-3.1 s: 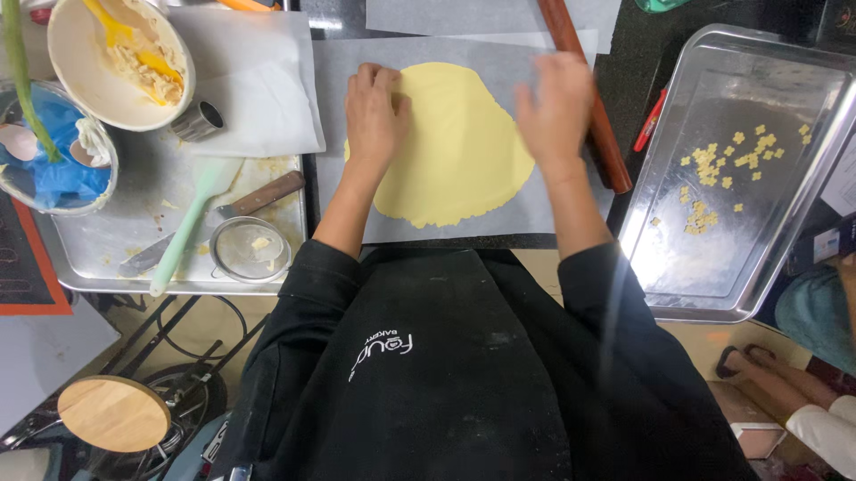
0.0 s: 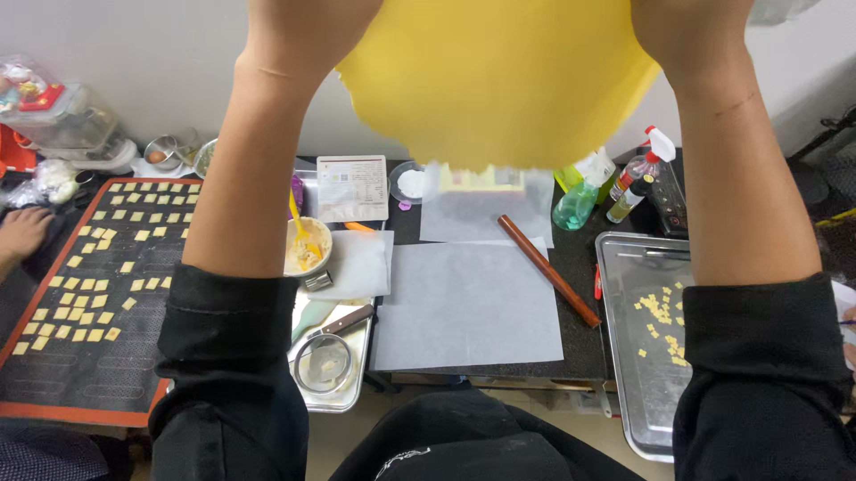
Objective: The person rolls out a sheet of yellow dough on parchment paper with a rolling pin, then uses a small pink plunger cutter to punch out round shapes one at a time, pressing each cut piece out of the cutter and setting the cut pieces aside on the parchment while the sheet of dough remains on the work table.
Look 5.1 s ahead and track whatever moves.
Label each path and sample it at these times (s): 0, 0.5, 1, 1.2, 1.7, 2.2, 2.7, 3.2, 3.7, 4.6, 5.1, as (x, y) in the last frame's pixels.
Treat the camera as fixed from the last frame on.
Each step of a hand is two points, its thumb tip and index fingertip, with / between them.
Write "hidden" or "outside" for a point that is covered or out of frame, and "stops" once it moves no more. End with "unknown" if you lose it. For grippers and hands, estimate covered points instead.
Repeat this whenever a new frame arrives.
yellow dough sheet: hidden (500, 278) (452, 293) stops

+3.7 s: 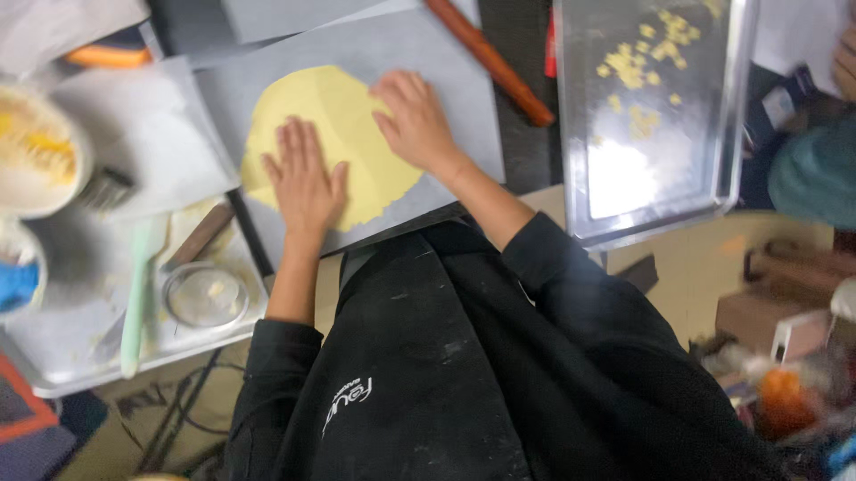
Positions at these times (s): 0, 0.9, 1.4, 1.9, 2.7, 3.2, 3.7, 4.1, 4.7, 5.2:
small pink plunger cutter: hidden hidden hidden outside (108, 165) (66, 190) (152, 222) (217, 209) (405, 149) (332, 131)
parchment paper sheet: (358, 127) (358, 127) (358, 127) (358, 127) (358, 127) (358, 127) (358, 127) (358, 127) (398, 132) (378, 135)
wooden rolling pin: (479, 47) (479, 47) (479, 47) (479, 47) (479, 47) (479, 47) (479, 47) (479, 47) (499, 48) (503, 32)
left hand: (341, 152)/(300, 109) (324, 140)/(274, 104) (268, 150)/(213, 111) (264, 192)/(218, 153) (274, 225)/(235, 193) (259, 220)/(225, 191) (269, 214)/(226, 185) (280, 219)/(235, 197) (280, 194)/(225, 160) (280, 210)/(235, 178)
right hand: (370, 111)/(367, 84) outside unknown

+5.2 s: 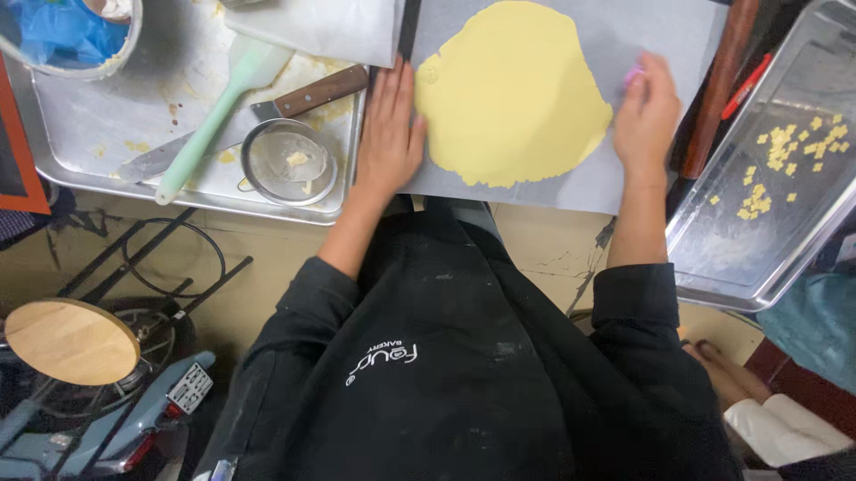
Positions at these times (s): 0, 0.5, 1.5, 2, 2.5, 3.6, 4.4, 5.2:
small pink plunger cutter: (634, 77) (436, 99) (417, 88) (439, 89) (465, 94) (512, 162) (592, 131) (474, 106)
small round dough piece: hidden hidden hidden hidden (465, 98) (507, 162) hidden (455, 7)
left hand: (427, 112)/(409, 56) (415, 128)/(407, 89) (413, 129)/(402, 83) (414, 130)/(404, 86) (411, 128)/(401, 84) (495, 158)/(499, 145) (466, 114)/(470, 115) (431, 135)/(421, 107)
right hand: (635, 69)/(636, 50) (440, 101)/(451, 105) (424, 91)/(425, 91) (439, 87)/(447, 94) (465, 86)/(467, 103) (517, 159)/(512, 167) (595, 127)/(589, 140) (475, 102)/(483, 109)

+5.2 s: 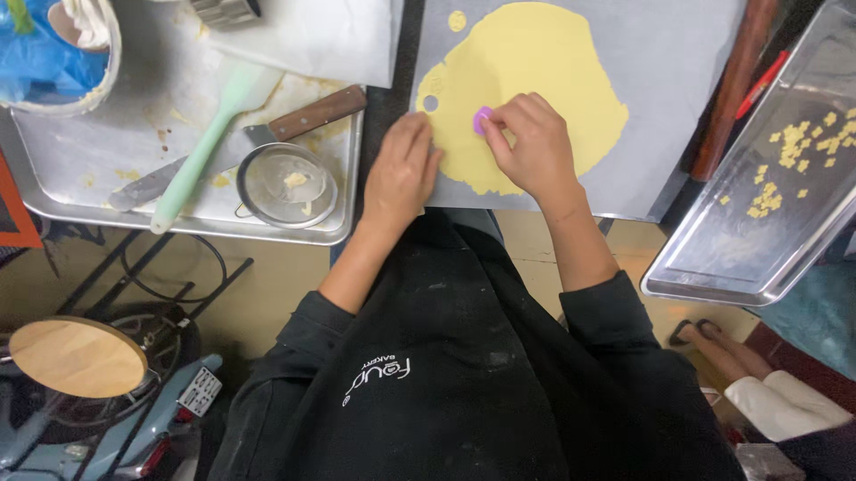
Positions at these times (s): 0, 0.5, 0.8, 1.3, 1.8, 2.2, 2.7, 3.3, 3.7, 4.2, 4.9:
small pink plunger cutter: (483, 122) (441, 95) (440, 91) (442, 93) (443, 98) (491, 104) (464, 106) (458, 76) (446, 74) (445, 76) (492, 78)
left hand: (438, 151)/(426, 123) (434, 158)/(422, 119) (433, 157)/(423, 121) (436, 157)/(422, 113) (435, 161)/(429, 118) (434, 164)/(428, 122) (444, 110)/(434, 68) (438, 139)/(425, 91) (439, 136)/(424, 78) stops
right hand: (484, 117)/(493, 125) (445, 100)/(446, 97) (442, 94)/(445, 91) (449, 95)/(449, 94) (450, 96)/(455, 99) (495, 97)/(497, 103) (467, 100)/(475, 97) (463, 76)/(467, 76) (450, 76)/(457, 74) (463, 83)/(452, 74) (491, 68)/(498, 75)

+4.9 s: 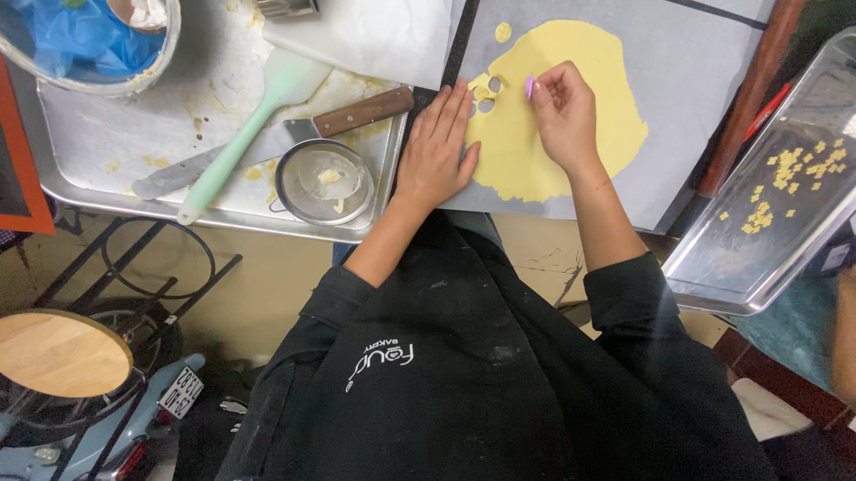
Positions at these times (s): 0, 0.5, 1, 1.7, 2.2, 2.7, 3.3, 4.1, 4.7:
small pink plunger cutter: (531, 88) (520, 65) (499, 69) (499, 72) (548, 73) (540, 94) (559, 87) (532, 65) (519, 53)
small round dough piece: hidden hidden hidden hidden (541, 73) (532, 96) (519, 70) (502, 37) (502, 37)
left hand: (475, 145)/(467, 89) (474, 144)/(470, 87) (475, 144)/(471, 87) (475, 144)/(470, 86) (475, 148)/(471, 89) (520, 111)/(523, 80) (518, 79)/(517, 75) (485, 150)/(477, 103) (483, 150)/(471, 92)
right hand: (532, 79)/(537, 86) (521, 64)/(531, 68) (512, 75)/(509, 69) (506, 71)/(511, 68) (548, 63)/(551, 71) (550, 88)/(543, 93) (566, 83)/(566, 94) (535, 64)/(542, 67) (524, 60)/(526, 54)

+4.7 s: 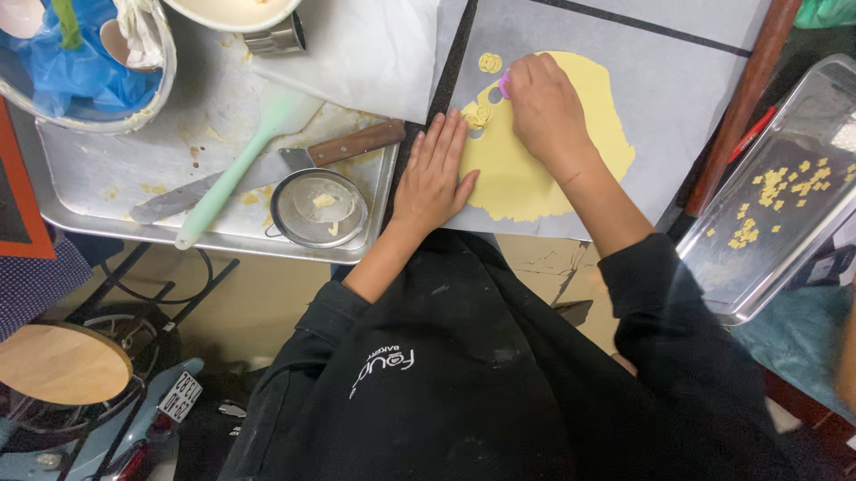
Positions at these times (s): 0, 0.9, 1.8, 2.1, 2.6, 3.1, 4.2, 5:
small pink plunger cutter: (507, 84) (512, 85) (551, 167) (546, 166) (537, 154) (541, 126) hidden (566, 70)
small round dough piece: hidden hidden (545, 166) (537, 163) (528, 153) (465, 72) (460, 63) (460, 63)
left hand: (473, 175)/(460, 121) (473, 176)/(462, 119) (542, 176)/(548, 162) (532, 169)/(534, 160) (520, 165)/(520, 159) (472, 107)/(476, 90) (469, 182)/(461, 137) (468, 185)/(461, 135)
right hand: (512, 90)/(513, 85) (517, 81)/(519, 82) (557, 164)/(555, 162) (554, 159)/(551, 162) (544, 147)/(544, 153) (543, 117)/(545, 129) (528, 80)/(525, 73) (568, 52)/(569, 64)

